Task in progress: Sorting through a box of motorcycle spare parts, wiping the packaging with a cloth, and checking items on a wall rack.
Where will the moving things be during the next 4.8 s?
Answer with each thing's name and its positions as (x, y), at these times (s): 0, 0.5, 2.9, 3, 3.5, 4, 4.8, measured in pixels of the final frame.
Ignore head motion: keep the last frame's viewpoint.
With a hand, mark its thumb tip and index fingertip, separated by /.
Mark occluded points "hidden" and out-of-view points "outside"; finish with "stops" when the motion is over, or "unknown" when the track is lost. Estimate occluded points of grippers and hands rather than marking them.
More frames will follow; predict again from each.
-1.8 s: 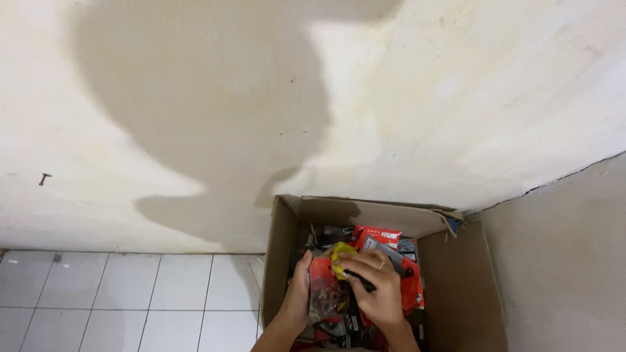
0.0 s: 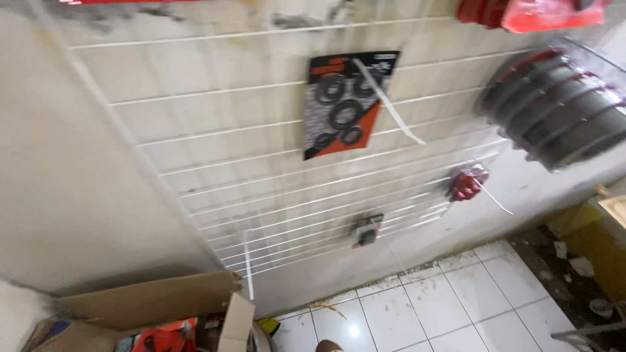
yellow and black cloth: hidden hidden (195, 311) (195, 311) (195, 311) outside outside

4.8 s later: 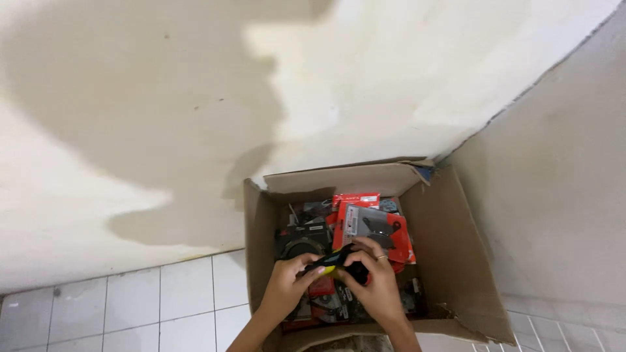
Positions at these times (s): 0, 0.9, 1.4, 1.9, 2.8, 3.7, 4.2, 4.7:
yellow and black cloth: (333, 264) (304, 291) (281, 299) (325, 292) (321, 280) (319, 289) (313, 297) (309, 304)
left hand: (324, 270)/(322, 265) (295, 272)/(292, 277) (241, 263)/(236, 274) (244, 251)/(246, 269) (321, 294)/(311, 277) (302, 289)/(309, 275) (294, 286)/(300, 283) (293, 294)/(291, 288)
right hand: (340, 274)/(348, 263) (333, 289)/(334, 275) (347, 309)/(347, 294) (398, 262)/(393, 266) (331, 292)/(329, 282) (334, 292)/(335, 273) (325, 302)/(327, 292) (324, 306)/(327, 270)

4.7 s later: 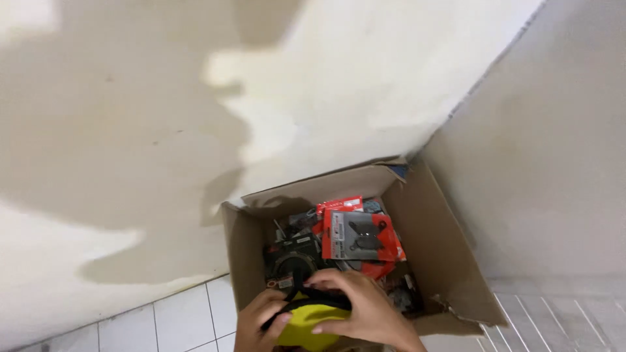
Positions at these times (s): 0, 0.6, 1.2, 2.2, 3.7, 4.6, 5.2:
yellow and black cloth: (311, 321) (325, 302) (330, 290) (321, 298) (322, 275) (335, 284) (335, 306)
left hand: (291, 314)/(289, 308) (297, 291)/(295, 275) (321, 300)/(316, 284) (296, 291)/(308, 282) (290, 285)/(281, 290) (317, 312)/(314, 290) (325, 312)/(321, 307)
right hand: (322, 321)/(320, 285) (367, 302)/(355, 267) (341, 297)/(339, 276) (325, 327)/(327, 286) (356, 286)/(356, 287) (352, 281)/(343, 273) (339, 298)/(337, 282)

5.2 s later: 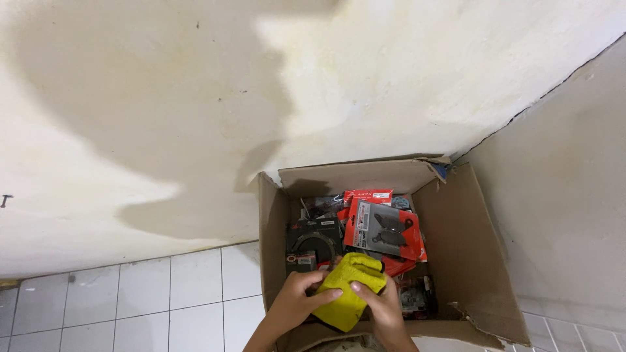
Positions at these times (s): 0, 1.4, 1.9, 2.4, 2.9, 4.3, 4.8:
yellow and black cloth: (348, 290) (345, 292) (337, 280) (333, 283) (334, 286) (337, 301) (335, 297)
left hand: (339, 295)/(335, 289) (331, 295)/(335, 288) (322, 285)/(331, 271) (322, 288)/(331, 274) (320, 288)/(332, 273) (327, 283)/(320, 277) (341, 326)/(331, 303)
right hand: (353, 283)/(352, 268) (341, 311)/(362, 283) (343, 291)/(344, 276) (338, 297)/(336, 281) (342, 291)/(340, 285) (360, 286)/(358, 274) (361, 316)/(342, 293)

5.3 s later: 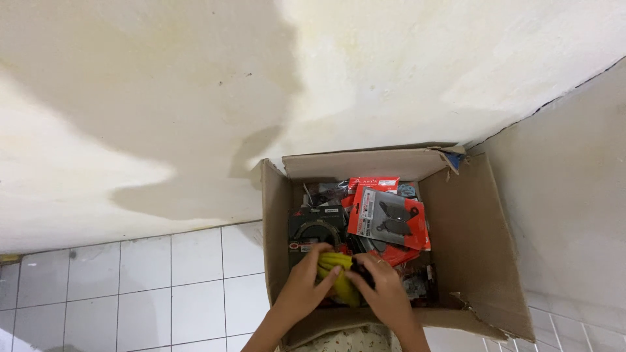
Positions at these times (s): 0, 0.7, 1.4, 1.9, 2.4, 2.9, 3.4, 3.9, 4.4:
yellow and black cloth: (339, 276) (354, 259) (340, 258) (333, 264) (464, 245) (480, 250) (471, 253) (412, 254) (324, 266)
clear parts packet with red header: hidden hidden hidden hidden (391, 287) (391, 287) (366, 263) (336, 237) (328, 244)
left hand: (338, 274)/(331, 251) (343, 282)/(344, 259) (334, 277)/(331, 255) (301, 269)/(308, 249) (345, 222)/(346, 210) (394, 270)/(395, 268) (406, 277)/(407, 272) (315, 228)/(307, 238) (301, 230)/(334, 217)
right hand: (350, 278)/(354, 263) (356, 280)/(358, 260) (355, 286)/(348, 268) (343, 297)/(348, 254) (472, 253)/(498, 235) (482, 242)/(512, 227) (480, 240)/(503, 226) (406, 255)/(412, 231) (334, 272)/(329, 244)

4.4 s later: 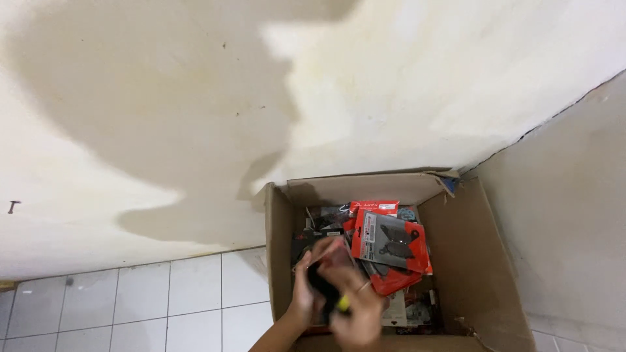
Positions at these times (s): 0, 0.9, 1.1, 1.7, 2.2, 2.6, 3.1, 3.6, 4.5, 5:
yellow and black cloth: (330, 288) (325, 299) (328, 278) (331, 311) (365, 283) (344, 272) (345, 270) (352, 277) (341, 289) (323, 308)
clear parts packet with red header: (333, 266) (319, 269) (319, 282) (331, 279) (324, 279) (324, 283) (330, 282) (323, 267) stops
left hand: (307, 251)/(339, 240) (299, 245)/(335, 238) (315, 248)/(343, 256) (315, 243)/(351, 254) (309, 243)/(342, 245) (307, 246)/(343, 248) (319, 256)/(338, 236) (299, 256)/(326, 231) (287, 247)/(319, 233) (290, 246)/(323, 235)
right hand: (339, 295)/(334, 266) (332, 317)/(308, 279) (334, 296)/(322, 261) (343, 322)/(329, 295) (363, 290)/(361, 267) (340, 287)/(337, 256) (349, 276)/(351, 252) (340, 279)/(344, 260) (350, 307)/(329, 272) (336, 321)/(316, 287)

